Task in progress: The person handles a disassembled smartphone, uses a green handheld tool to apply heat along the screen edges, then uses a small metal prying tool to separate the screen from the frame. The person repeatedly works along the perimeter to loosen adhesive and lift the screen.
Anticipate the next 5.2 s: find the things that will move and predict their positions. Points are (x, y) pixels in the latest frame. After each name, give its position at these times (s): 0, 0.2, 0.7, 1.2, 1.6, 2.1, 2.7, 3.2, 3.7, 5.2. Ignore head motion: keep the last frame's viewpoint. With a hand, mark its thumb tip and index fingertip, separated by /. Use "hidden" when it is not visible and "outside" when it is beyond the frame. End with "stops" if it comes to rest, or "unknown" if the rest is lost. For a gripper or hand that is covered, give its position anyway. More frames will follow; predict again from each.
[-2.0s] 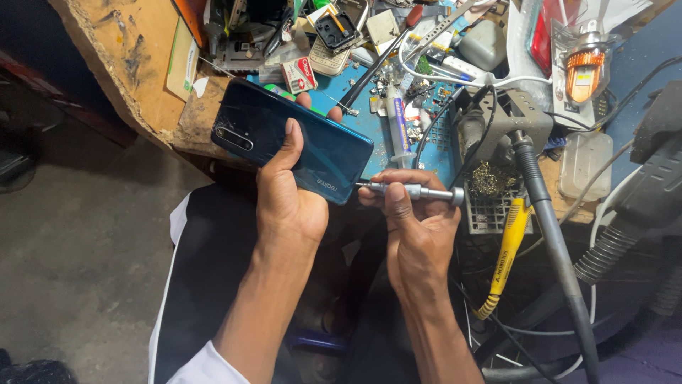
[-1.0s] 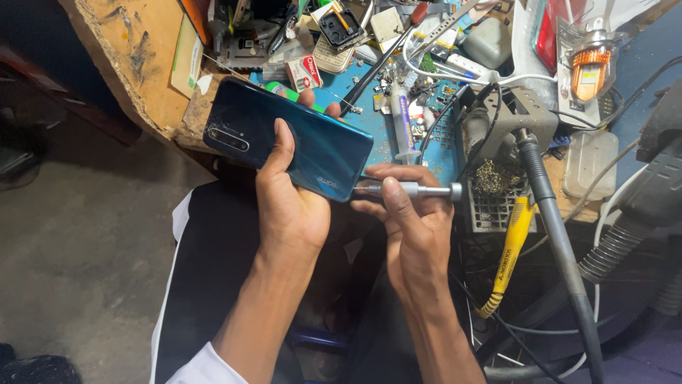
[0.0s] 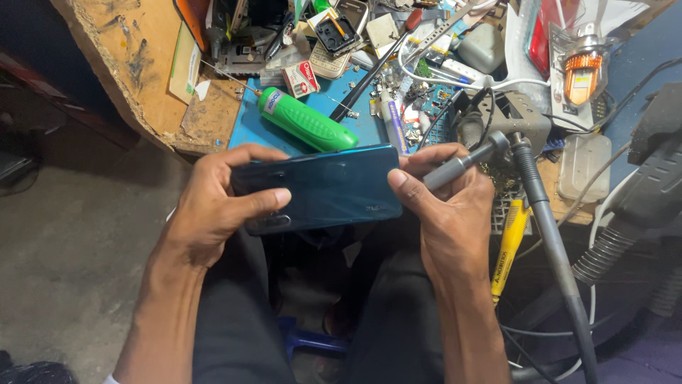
teal Realme smartphone: (318, 190) (331, 213) (317, 231) (315, 225) (315, 225) (318, 229) (326, 225) (328, 222) (320, 201) (304, 181)
silver precision screwdriver: (453, 169) (448, 164) (411, 173) (421, 182) (425, 183) (424, 187) (424, 190) (421, 192) (407, 198) (392, 206)
left hand: (288, 199)/(290, 165) (311, 228)/(318, 202) (346, 216)/(341, 196) (337, 187)/(341, 179) (337, 183)/(342, 182) (329, 177)/(337, 177) (330, 161)/(344, 156) (328, 155)/(342, 156) (310, 133)/(321, 147) (271, 125)/(290, 130)
right hand: (395, 176)/(416, 159) (389, 182)/(410, 167) (398, 182)/(384, 182) (394, 184)/(385, 178) (397, 185)/(389, 181) (397, 187)/(387, 181) (398, 187)/(392, 178) (395, 187)/(387, 180) (381, 196)/(376, 189) (359, 210)/(356, 204)

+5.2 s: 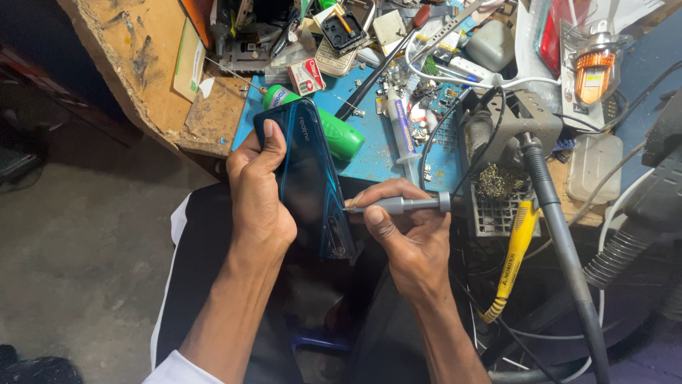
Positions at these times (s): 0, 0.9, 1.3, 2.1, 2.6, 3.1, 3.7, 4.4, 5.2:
teal Realme smartphone: (307, 179) (302, 177) (312, 178) (323, 179) (299, 186) (298, 188) (305, 196) (329, 205) (339, 204)
silver precision screwdriver: (397, 206) (397, 211) (413, 204) (431, 191) (412, 190) (361, 220) (366, 207) (347, 208) (355, 205)
left hand: (274, 123)/(293, 128) (262, 116)/(286, 123) (278, 117)/(287, 142) (282, 121)/(290, 146) (260, 127)/(275, 139) (265, 129)/(281, 137) (268, 131)/(279, 123) (329, 167)/(297, 123) (337, 170)/(301, 135)
right hand: (364, 210)/(360, 203) (369, 216)/(364, 205) (387, 209)/(379, 198) (441, 185)/(411, 186) (387, 191)/(374, 193) (342, 218)/(349, 221) (350, 208)/(335, 201) (342, 226)/(324, 189) (350, 226)/(331, 193)

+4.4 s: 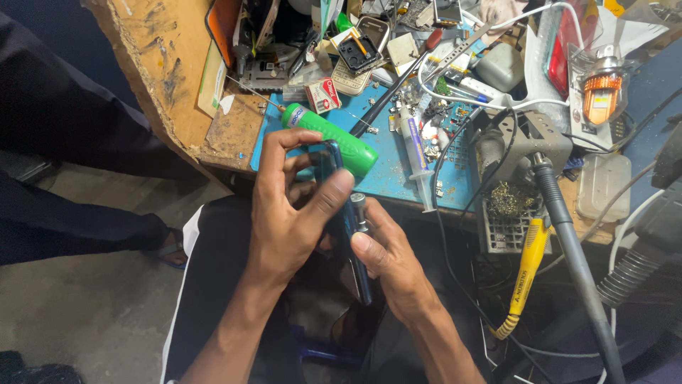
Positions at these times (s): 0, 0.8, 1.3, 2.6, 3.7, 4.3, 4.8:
teal Realme smartphone: (344, 219) (355, 217) (352, 217) (326, 193) (311, 169) (318, 172) (322, 177)
silver precision screwdriver: (361, 221) (370, 218) (374, 222) (457, 217) (425, 216) (426, 210) (429, 216)
left hand: (346, 182)/(315, 139) (354, 185)/(320, 150) (341, 193)/(305, 134) (312, 174)/(300, 132) (312, 166)/(262, 130) (339, 177)/(278, 140) (342, 185)/(297, 149)
right hand: (358, 239)/(337, 202) (366, 240)/(345, 206) (365, 240)/(347, 204) (468, 204)/(429, 208) (399, 213)/(397, 191) (399, 204)/(400, 192) (403, 210)/(405, 197)

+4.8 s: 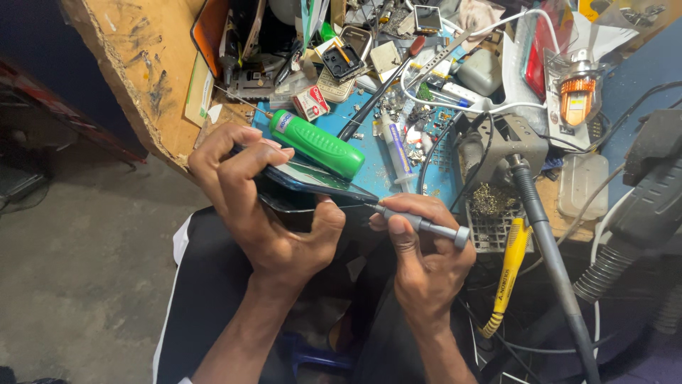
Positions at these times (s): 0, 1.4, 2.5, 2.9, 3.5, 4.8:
teal Realme smartphone: (307, 186) (331, 201) (337, 204) (330, 199) (320, 198) (316, 198)
silver precision screwdriver: (413, 221) (417, 219) (420, 214) (422, 220) (433, 227) (434, 217)
left hand: (327, 193)/(281, 159) (365, 209)/(322, 181) (368, 209)/(326, 185) (360, 204)/(296, 185) (345, 210)/(275, 185) (337, 207)/(273, 189)
right hand: (388, 216)/(390, 203) (391, 213)/(394, 202) (398, 205)/(400, 197) (408, 214)/(406, 204) (420, 219)/(416, 210) (414, 202)/(415, 199)

